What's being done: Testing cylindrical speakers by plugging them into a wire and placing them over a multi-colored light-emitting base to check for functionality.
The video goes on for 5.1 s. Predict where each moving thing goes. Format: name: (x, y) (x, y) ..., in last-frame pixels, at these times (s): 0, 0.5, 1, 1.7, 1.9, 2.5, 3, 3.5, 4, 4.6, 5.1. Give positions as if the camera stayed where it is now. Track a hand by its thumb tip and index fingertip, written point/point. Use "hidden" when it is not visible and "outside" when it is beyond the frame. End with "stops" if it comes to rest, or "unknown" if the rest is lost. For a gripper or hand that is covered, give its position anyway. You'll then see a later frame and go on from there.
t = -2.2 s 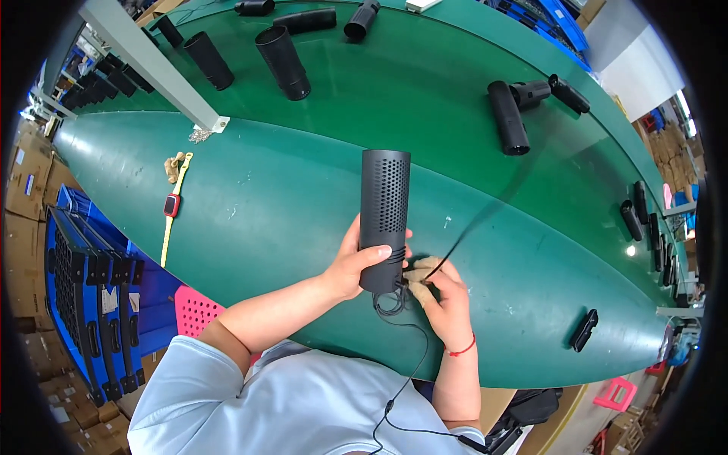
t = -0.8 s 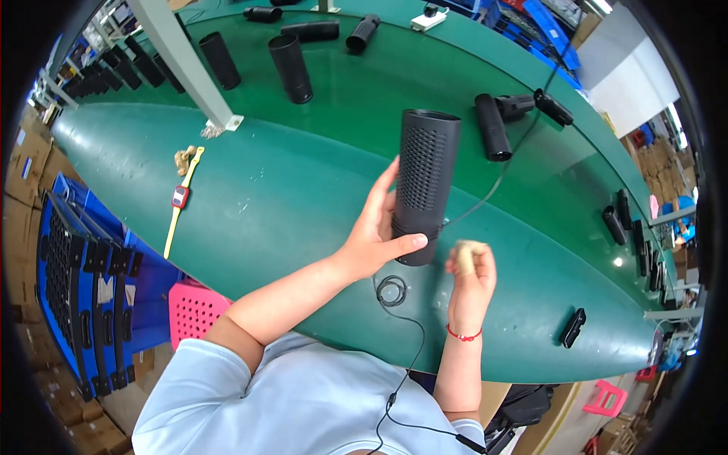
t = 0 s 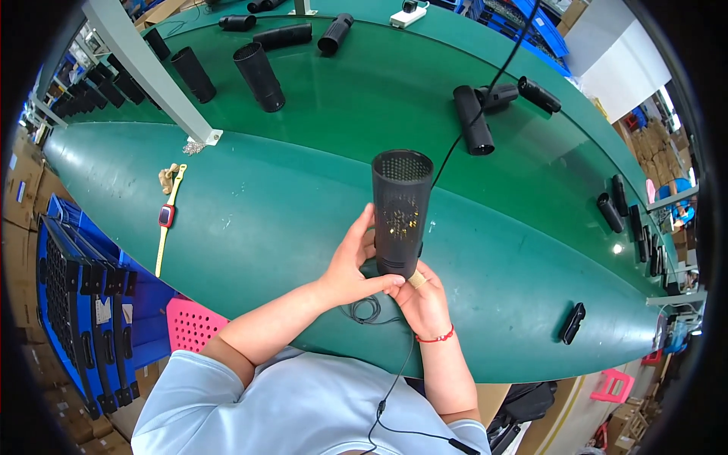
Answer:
black perforated cylindrical speaker: (400, 214) (428, 250) (417, 307) (411, 329) (406, 341) (408, 346) (407, 333) (413, 328) (395, 230) (375, 233) (374, 234)
black power cable: (489, 91) (489, 91) (489, 91) (489, 91) (489, 91) (489, 91) (489, 91) (489, 91) (489, 91) (553, 166) (455, 187)
left hand: (397, 279)/(374, 204) (395, 289)/(396, 244) (390, 307)/(397, 258) (378, 321)/(404, 274) (373, 332)/(405, 283) unknown
right hand: (413, 266)/(398, 257) (408, 271)/(391, 260) (414, 279)/(398, 263) (403, 290)/(389, 276) (405, 294)/(387, 281) (408, 300)/(390, 277) (408, 296)/(392, 277) (407, 295)/(393, 278) (401, 283)/(387, 276) (430, 269)/(428, 266) (405, 286)/(408, 282)

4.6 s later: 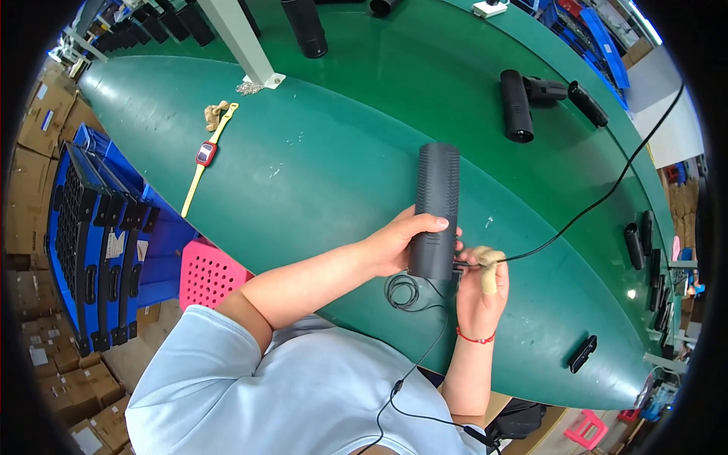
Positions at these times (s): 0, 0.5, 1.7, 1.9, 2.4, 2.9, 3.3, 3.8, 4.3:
black perforated cylindrical speaker: (436, 212) (434, 213) (390, 30) stops
black perforated cylindrical speaker: (516, 106) (516, 106) (516, 106) (516, 100) (496, 120) (454, 190) (473, 202) (468, 211) (464, 202)
black power cable: (614, 189) (514, 186) (559, 126) (531, 84) (568, 73) (595, 157) (613, 166) (589, 169) (593, 166)
thin black coiled audio cable: (403, 296) (407, 299) (440, 297) (434, 294) (447, 303) (449, 300) (451, 300) (445, 304) (446, 307)
left hand: (441, 223)/(452, 218) (440, 225)/(452, 213) (432, 51)/(398, 24) (528, 119)/(521, 83) (493, 121)/(497, 129) (444, 199)/(469, 198) (465, 217)/(470, 191) (465, 241)/(464, 193) (465, 229)/(462, 193)
right hand: (485, 260)/(484, 257) (452, 272)/(457, 269) (466, 255)/(471, 247) (459, 256)/(464, 247) (472, 265)/(477, 255) (473, 273)/(476, 260) (474, 281)/(479, 268) (461, 288)/(467, 276) (479, 269)/(487, 257)

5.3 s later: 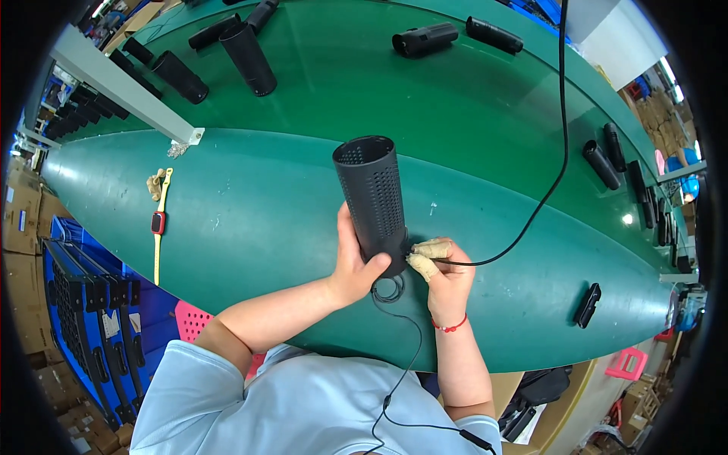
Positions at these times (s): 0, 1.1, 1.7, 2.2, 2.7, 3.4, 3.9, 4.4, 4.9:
black perforated cylindrical speaker: (374, 206) (405, 201) (421, 308) (416, 296) (426, 315) stops
black power cable: (565, 157) (429, 116) stops
left hand: (388, 254)/(364, 198) (407, 267)/(381, 191) (393, 290)/(414, 242) (386, 271)/(410, 244) (401, 290)/(407, 254) (402, 283)/(409, 258) stops
right hand: (416, 261)/(422, 249) (422, 249)/(406, 242) (419, 258)/(404, 244) (427, 266)/(406, 254) stops

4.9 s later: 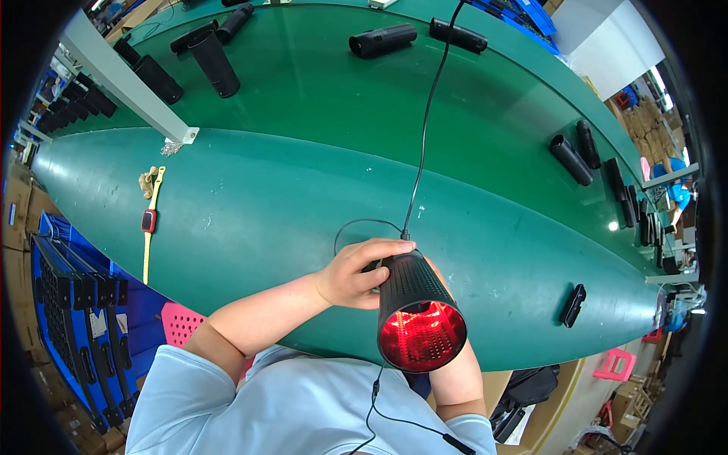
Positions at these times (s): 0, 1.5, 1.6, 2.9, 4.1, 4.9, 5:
black perforated cylindrical speaker: (416, 311) (402, 315) (398, 308) (404, 301) (362, 222) (344, 202) (329, 195)
black power cable: (425, 121) (425, 121) (425, 121) (425, 121) (425, 121) (569, 133) (589, 141)
left hand: (393, 284)/(402, 256) (394, 284)/(402, 254) (393, 281)/(397, 252) (393, 284)/(400, 254) (391, 274)/(382, 218) (338, 227)/(358, 188) (339, 223)/(357, 184)
right hand: (409, 268)/(400, 255) (407, 265)/(394, 255) (409, 264)/(394, 254) (409, 267)/(394, 258) (403, 263)/(388, 263) (472, 252)/(471, 244) (457, 253)/(459, 247)

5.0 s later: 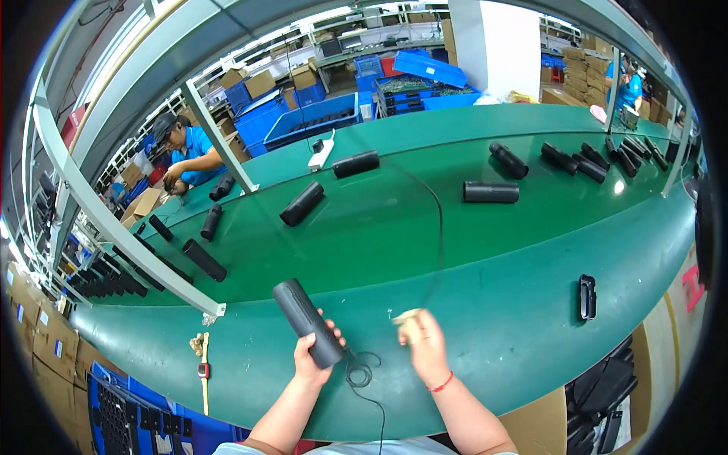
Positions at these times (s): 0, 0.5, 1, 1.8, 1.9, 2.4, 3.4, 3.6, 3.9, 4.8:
black perforated cylindrical speaker: (308, 323) (277, 283) (261, 247) stops
black perforated cylindrical speaker: (490, 192) (490, 192) (490, 192) (489, 193) (481, 192) (342, 292) (336, 333) (327, 327) (332, 329) (339, 330)
black power cable: (430, 191) (292, 239) (356, 245) (309, 228) (303, 231) (365, 236) (353, 247) (378, 228) (401, 215) (419, 227)
thin black coiled audio cable: (361, 374) (369, 385) (379, 380) (390, 370) (389, 371) (378, 372) (350, 379) stops
left hand: (317, 338)/(327, 311) (287, 288)/(287, 278) (283, 245)/(255, 249) (468, 206)/(462, 185) (460, 208)/(452, 191) (336, 324)/(352, 305) (348, 365)/(361, 334) (343, 358)/(351, 333) (353, 361)/(351, 334) (341, 359)/(349, 335)
right hand: (402, 328)/(401, 323) (393, 336)/(394, 330) (379, 335)/(379, 328) (376, 342)/(376, 337) (375, 343)/(374, 337) (379, 349)/(374, 338) (380, 363)/(382, 354) (386, 348)/(385, 341) (399, 345)/(395, 336) (387, 361)/(382, 353)

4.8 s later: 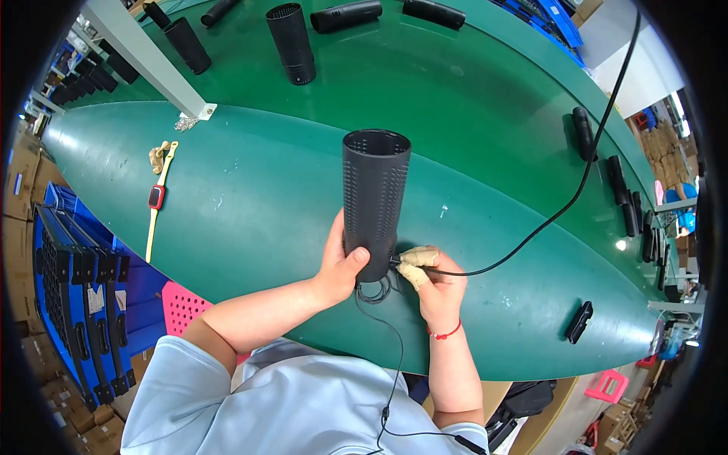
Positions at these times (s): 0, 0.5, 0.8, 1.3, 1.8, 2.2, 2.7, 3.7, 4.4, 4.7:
black perforated cylindrical speaker: (373, 205) (364, 183) (368, 186) (360, 218) (402, 344) (400, 341) (399, 338) (379, 269) (410, 323) (340, 216)
black power cable: (587, 171) (539, 151) stops
left hand: (360, 249)/(374, 212) (370, 234)/(359, 183) (368, 237)/(360, 185) (377, 265)/(377, 215) (391, 308)/(407, 279) (391, 305)/(406, 271) (391, 307)/(395, 273) (397, 306)/(411, 248) (388, 310)/(405, 257) (358, 269)/(370, 200)
right hand: (406, 268)/(408, 258) (405, 266)/(404, 258) (394, 274)/(390, 261) (399, 266)/(394, 245) (410, 281)/(392, 275) (420, 289)/(397, 272) (413, 286)/(393, 273) (407, 270)/(392, 256) (404, 275)/(393, 258) (426, 261)/(415, 244)

